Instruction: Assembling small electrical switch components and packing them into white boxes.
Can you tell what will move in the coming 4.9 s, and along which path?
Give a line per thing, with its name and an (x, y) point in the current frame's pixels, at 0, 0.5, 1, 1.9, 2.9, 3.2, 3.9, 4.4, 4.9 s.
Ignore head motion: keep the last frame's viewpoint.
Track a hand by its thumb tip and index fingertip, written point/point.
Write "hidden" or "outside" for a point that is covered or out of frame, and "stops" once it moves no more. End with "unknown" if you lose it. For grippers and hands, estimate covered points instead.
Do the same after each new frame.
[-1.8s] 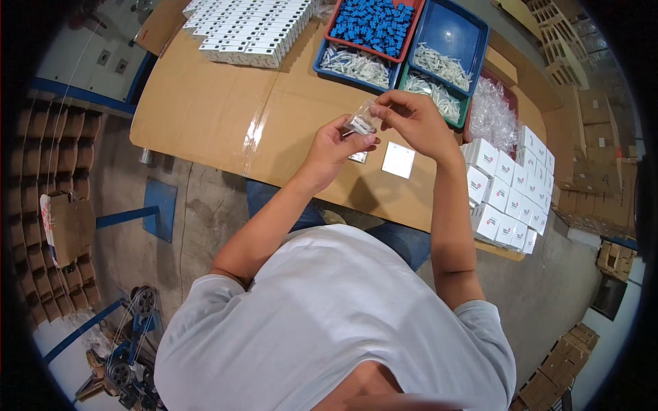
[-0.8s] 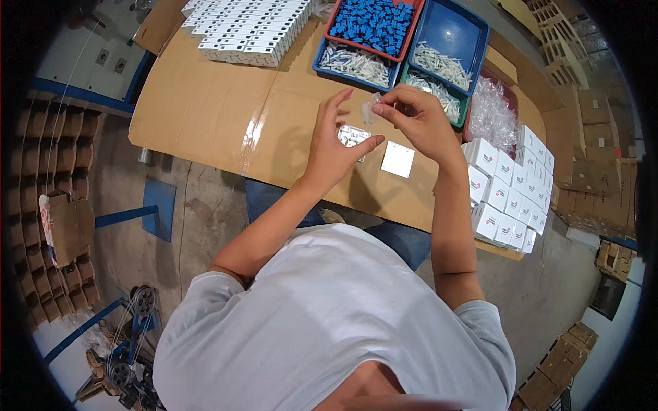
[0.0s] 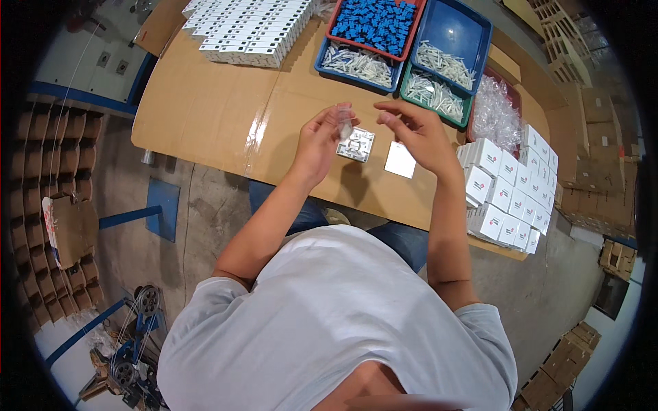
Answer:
small clear plastic parts bag: (344, 125) (327, 142) (321, 166) (344, 130) (359, 138) (361, 138) (383, 133) (383, 138) (378, 134)
small white wall plug: hidden hidden (454, 72) (454, 97) (366, 130) hidden hidden hidden hidden
left hand: (333, 110)/(348, 107) (318, 126)/(341, 133) (314, 149)/(330, 164) (329, 113)/(357, 118) (352, 118)/(377, 128) (353, 117)/(379, 129) (375, 120)/(381, 119) (382, 126)/(386, 122) (378, 127)/(379, 120)
right hand: (383, 118)/(376, 111) (407, 124)/(404, 122) (451, 73)/(455, 70) (456, 100)/(458, 97) (373, 132)/(373, 127) (377, 140)/(376, 136) (408, 120)/(409, 106) (396, 133)/(395, 128) (388, 131)/(388, 126)

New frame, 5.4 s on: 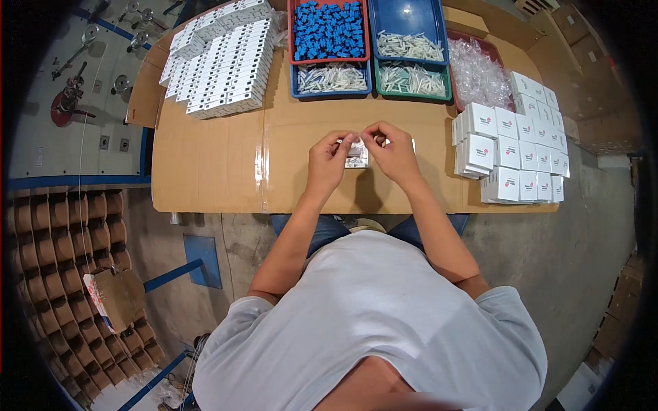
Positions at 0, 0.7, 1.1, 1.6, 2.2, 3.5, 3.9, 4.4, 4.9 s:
small clear plastic parts bag: (356, 150) (354, 175) (349, 150) (347, 154) (349, 152) (355, 154) stops
left hand: (350, 137)/(353, 135) (347, 177)/(353, 175) (338, 142)/(343, 149) (339, 158)/(341, 150) (343, 159)/(343, 153) (351, 172)/(350, 161) (351, 172)/(349, 159) (356, 173)/(342, 137) (361, 169)/(341, 136)
right hand: (364, 137)/(365, 135) (365, 177)/(363, 174) (356, 155)/(359, 149) (355, 163)/(353, 157) (362, 157)/(356, 154) (370, 162)/(367, 161) (371, 162)/(369, 158) (408, 154)/(419, 148) (407, 144)/(411, 135)

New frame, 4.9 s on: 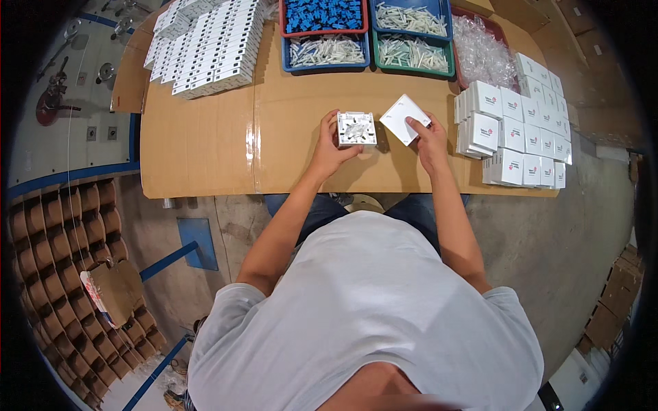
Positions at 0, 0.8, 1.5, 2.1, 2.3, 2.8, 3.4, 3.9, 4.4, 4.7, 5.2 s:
small clear plastic parts bag: (356, 129) (361, 137) (362, 138) (338, 133) (340, 136) (341, 142) stops
white square socket box base: (356, 129) (361, 135) (362, 136) (338, 132) (339, 135) stops
white square cover with logo: (405, 119) (415, 116) (416, 118) (396, 129) (386, 134) stops
small blue connector: hidden hidden hidden hidden hidden hidden hidden outside (350, 37) (367, 51) (362, 93)
left hand: (360, 146)/(339, 111) (339, 125)/(359, 113) (340, 123)/(367, 113) (317, 121)/(325, 118) (328, 128)/(321, 121) (295, 126)/(281, 115) (301, 127)/(284, 118) (301, 131)/(284, 121) (302, 124)/(284, 114) stops
right hand: (408, 120)/(412, 111) (421, 112)/(402, 94) (424, 108)/(409, 86) (385, 143)/(393, 115) (391, 150)/(396, 129) (384, 78)/(385, 60) outside outside (370, 29)/(342, 24) (385, 47)/(354, 47) (373, 92)/(359, 89)

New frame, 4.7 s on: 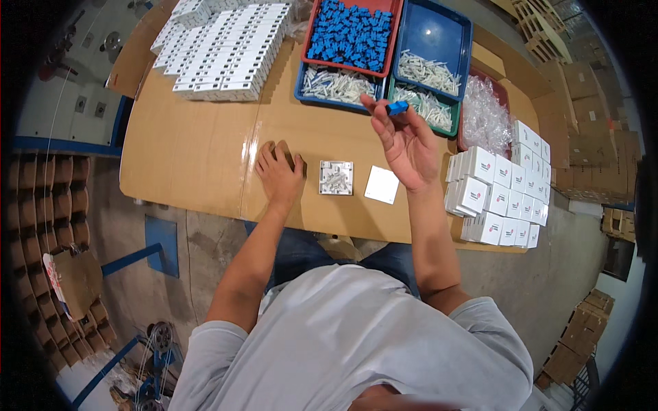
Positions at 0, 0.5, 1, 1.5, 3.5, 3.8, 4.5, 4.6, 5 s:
small blue connector: (397, 108) (372, 142) (344, 168) (328, 166) stops
right hand: (414, 107)/(387, 101) (384, 144)/(369, 136) (344, 175)/(344, 160) (333, 172)/(328, 157) stops

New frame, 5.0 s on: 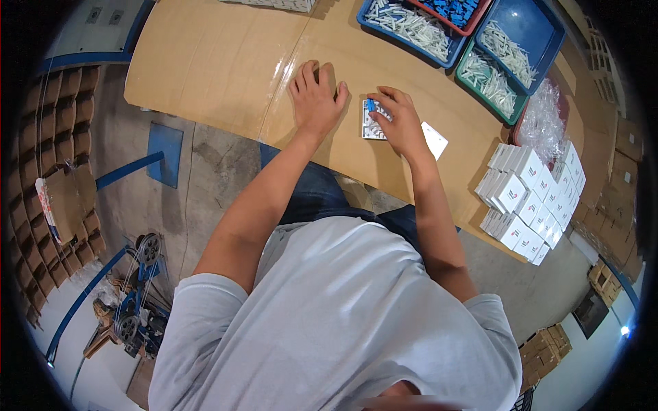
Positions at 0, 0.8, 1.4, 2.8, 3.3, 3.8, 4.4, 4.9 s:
small clear plastic parts bag: (372, 123) (372, 123) (372, 123) (382, 118) (402, 143) stops
white square socket box base: (377, 120) (377, 120) (377, 120) (381, 116) (403, 142) (396, 143) stops
white square cover with logo: (432, 141) (432, 141) (432, 141) (422, 147) (461, 159) (456, 167) (472, 180) (459, 190)
small blue connector: (371, 105) (369, 106) (369, 108) (366, 100) (408, 128) (414, 146) (418, 153) (414, 154)
left hand: (343, 85)/(327, 66) (343, 84)/(328, 65) (342, 84)/(328, 65) (376, 136)/(358, 90) (385, 131)/(405, 114) (371, 110)/(407, 112) (389, 138)/(416, 121) (391, 141)/(411, 131)
right hand: (374, 115)/(371, 95) (372, 116)/(369, 98) (372, 117)/(371, 99) (423, 153)/(438, 142) (467, 155)/(476, 141) (486, 169)/(470, 136) (493, 164)/(481, 150) (474, 176)/(449, 145)

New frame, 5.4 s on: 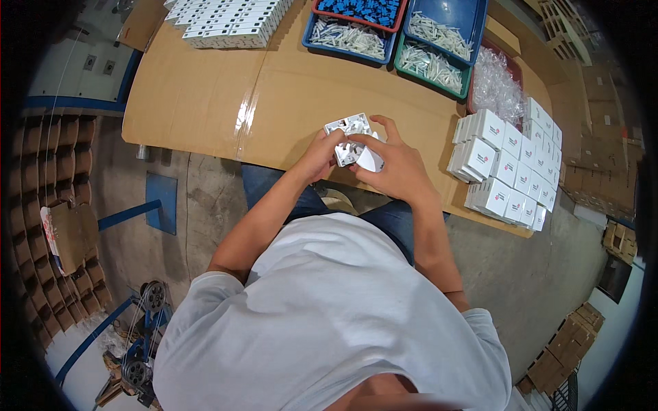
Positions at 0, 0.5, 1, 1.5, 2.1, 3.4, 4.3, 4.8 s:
white square socket box base: (350, 139) (348, 138) (349, 131) (354, 128) (354, 132) (354, 127) (373, 155) (365, 147)
white square cover with logo: (371, 156) (384, 152) (400, 145) (376, 136) (357, 134) (357, 128) (374, 160) (363, 134)
small blue connector: (370, 144) (370, 146) (371, 139) hidden hidden hidden hidden (384, 140)
left hand: (342, 135)/(352, 126) (343, 135)/(358, 121) (329, 103)/(365, 102) (330, 98)/(367, 101) (323, 101)/(369, 99) (352, 121)/(360, 106) (371, 151)/(378, 138) (345, 123)/(359, 131)
right hand: (362, 171)/(353, 142) (367, 166)/(364, 128) (427, 120)/(399, 112) (363, 144)/(385, 114) (344, 150)/(363, 113) (351, 152)/(357, 110) (389, 139)/(385, 136) (373, 155)/(384, 108)

